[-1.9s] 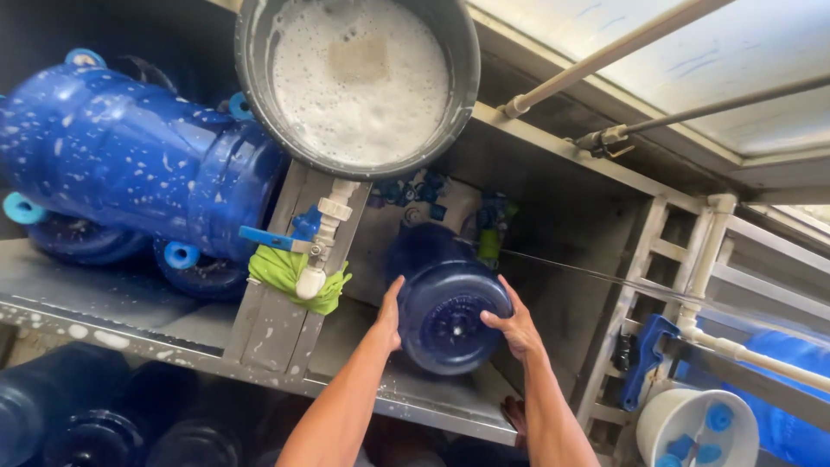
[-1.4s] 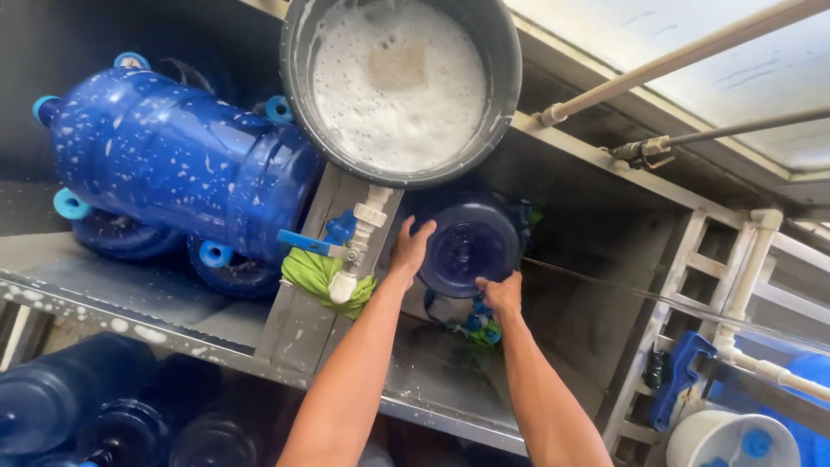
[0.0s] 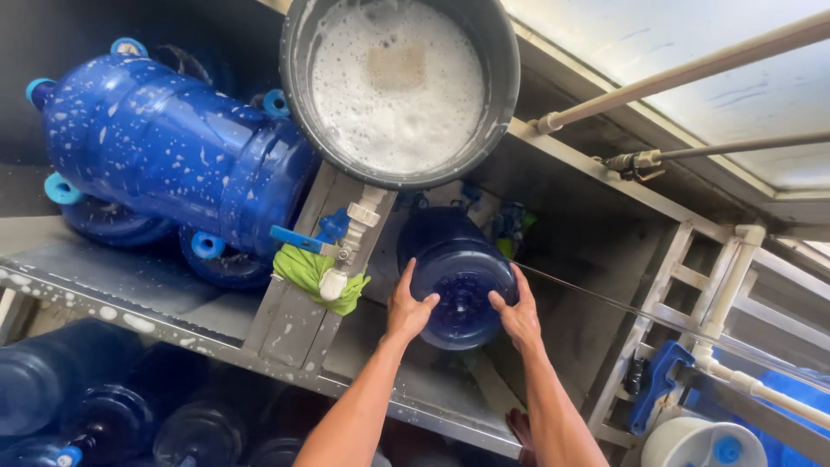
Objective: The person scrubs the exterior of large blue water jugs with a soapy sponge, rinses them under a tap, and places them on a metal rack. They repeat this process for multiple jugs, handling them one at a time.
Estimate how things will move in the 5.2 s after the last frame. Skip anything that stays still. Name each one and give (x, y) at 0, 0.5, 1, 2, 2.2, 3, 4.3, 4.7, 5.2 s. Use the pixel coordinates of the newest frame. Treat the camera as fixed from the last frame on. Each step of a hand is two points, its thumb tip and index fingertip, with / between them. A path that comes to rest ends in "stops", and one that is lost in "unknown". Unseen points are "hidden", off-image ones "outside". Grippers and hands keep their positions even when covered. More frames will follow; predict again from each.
large blue water jug: (454, 279) (467, 229) (445, 255) (452, 300) (482, 263) (456, 273) hidden hidden outside
blue valve lever: (297, 239) (297, 239) hidden hidden hidden (278, 255) (270, 219) stops
left hand: (435, 300)/(410, 260) (448, 248)/(439, 215) (358, 250)/(328, 227) (344, 240)/(334, 229) (341, 240)/(332, 229) (271, 273)/(271, 239) (395, 312)/(417, 288) (470, 297)/(493, 287) (564, 299)/(590, 295)
right hand: (487, 299)/(509, 267) (470, 252)/(489, 224) (443, 241)/(473, 230) (452, 230)/(463, 201) (474, 230)/(498, 209) (450, 243)/(469, 221) outside outside outside

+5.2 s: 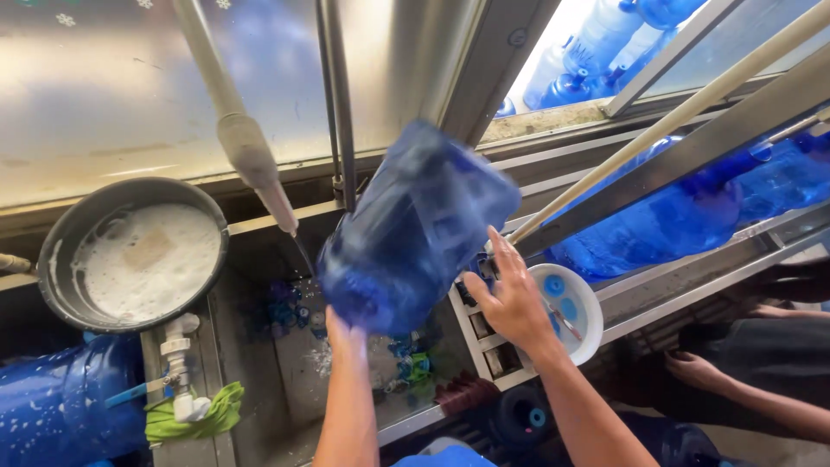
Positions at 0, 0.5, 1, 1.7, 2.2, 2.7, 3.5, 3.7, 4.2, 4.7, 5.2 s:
large blue water jug: (412, 231) (685, 91) (610, 98) (574, 209) (574, 209) (574, 209) (574, 209) (574, 209) (574, 209) (574, 209) hidden
large blue water jug: (65, 409) (65, 409) (65, 409) (65, 409) (26, 422) outside (304, 311) (317, 307) (336, 276) (337, 284) (316, 268)
light blue jug cap: outside outside outside outside outside (2, 392) (282, 227) hidden hidden hidden (541, 297)
left hand: (335, 285)/(347, 272) (537, 113)/(523, 98) (539, 147)/(555, 110) (22, 390)/(29, 385) outside outside (280, 242)/(207, 228) (337, 237)/(295, 221) (380, 217)/(337, 185) (302, 186)/(265, 177) (187, 244)/(152, 235)
right hand: (463, 278)/(490, 227) (509, 202)/(558, 198) (537, 174)/(549, 180) (129, 346)/(139, 359) (31, 384)/(86, 361) outside (245, 217)/(252, 217) (267, 228)/(280, 223) (363, 193)/(372, 211) (530, 281)/(537, 285) (425, 279)/(401, 269)

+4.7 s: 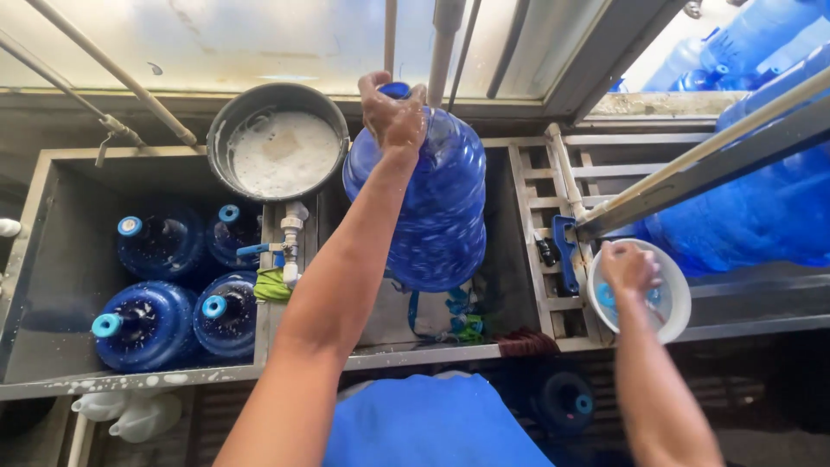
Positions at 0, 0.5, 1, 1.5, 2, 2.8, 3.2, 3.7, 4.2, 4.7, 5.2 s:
large blue water jug: (425, 195) (403, 183) (395, 195) (388, 198) (348, 236) (435, 305) (410, 252) (409, 252) (406, 226) (398, 282) (392, 265)
blue valve lever: (253, 249) (253, 249) (253, 249) (253, 249) (253, 249) (253, 249) (253, 249) (280, 238) (322, 273) (317, 276) (312, 279)
left hand: (422, 89)/(393, 76) (333, 112)/(306, 103) (374, 137)/(351, 114) (337, 155)/(310, 142) (329, 243)/(291, 215) (379, 272)/(409, 283) (360, 222)/(355, 218) (305, 223)/(283, 215) (309, 221)/(294, 219) (312, 229)/(296, 228) (309, 229)/(293, 227)
right hand: (604, 238)/(609, 245) (499, 216)/(478, 204) (493, 209)/(476, 211) (486, 214)/(469, 214) (473, 178)/(455, 186) (444, 268)/(448, 242) (407, 238)/(414, 224) (375, 217)/(387, 208) (361, 223)/(371, 203) (371, 225)/(368, 206) (391, 211)/(394, 194)

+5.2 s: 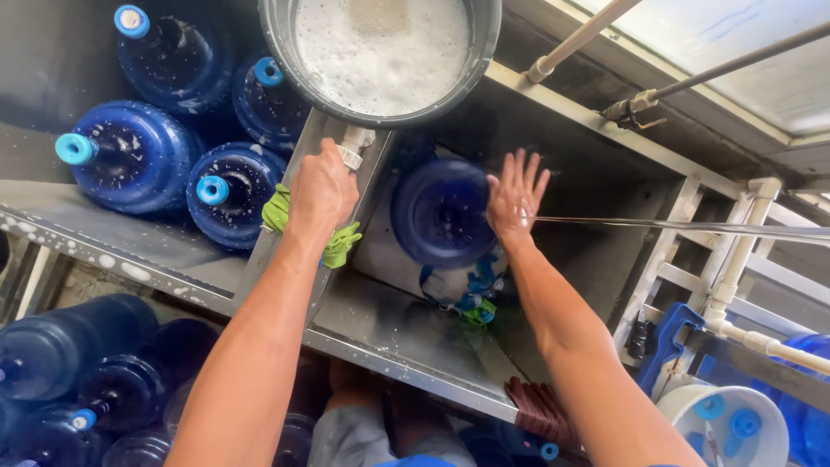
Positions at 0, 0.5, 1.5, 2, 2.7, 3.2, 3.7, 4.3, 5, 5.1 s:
large blue water jug: (445, 213) (467, 188) (439, 201) (455, 292) (542, 329) (480, 338) (530, 328) outside outside outside
blue valve lever: (326, 252) (316, 254) (272, 189) (246, 151) stops
left hand: (353, 174)/(332, 158) (353, 176)/(323, 152) (312, 218)/(325, 186) (419, 296)/(391, 223) (388, 209)/(405, 216) (381, 238)/(407, 243) (360, 230)/(396, 227) outside outside (813, 449)/outside
right hand: (483, 179)/(502, 156) (475, 180)/(501, 160) (473, 191)/(496, 191) (473, 326)/(504, 291) outside outside outside outside outside outside

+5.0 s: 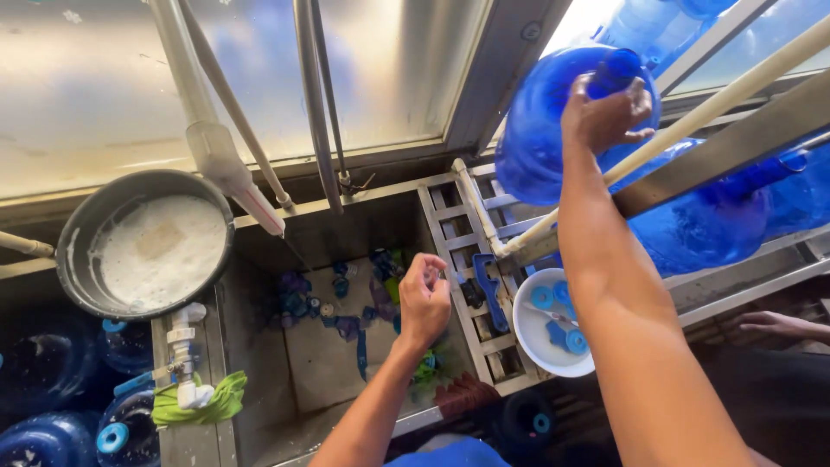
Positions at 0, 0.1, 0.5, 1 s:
large blue water jug: (573, 127) (585, 115) (638, 113) (645, 121)
left hand: (440, 279)/(440, 268) (439, 288)/(438, 279) (420, 320)/(421, 311) (425, 328)/(429, 319)
right hand: (583, 76)/(636, 74) (604, 69)/(660, 79) (632, 71)/(667, 70) (576, 128)/(610, 104)

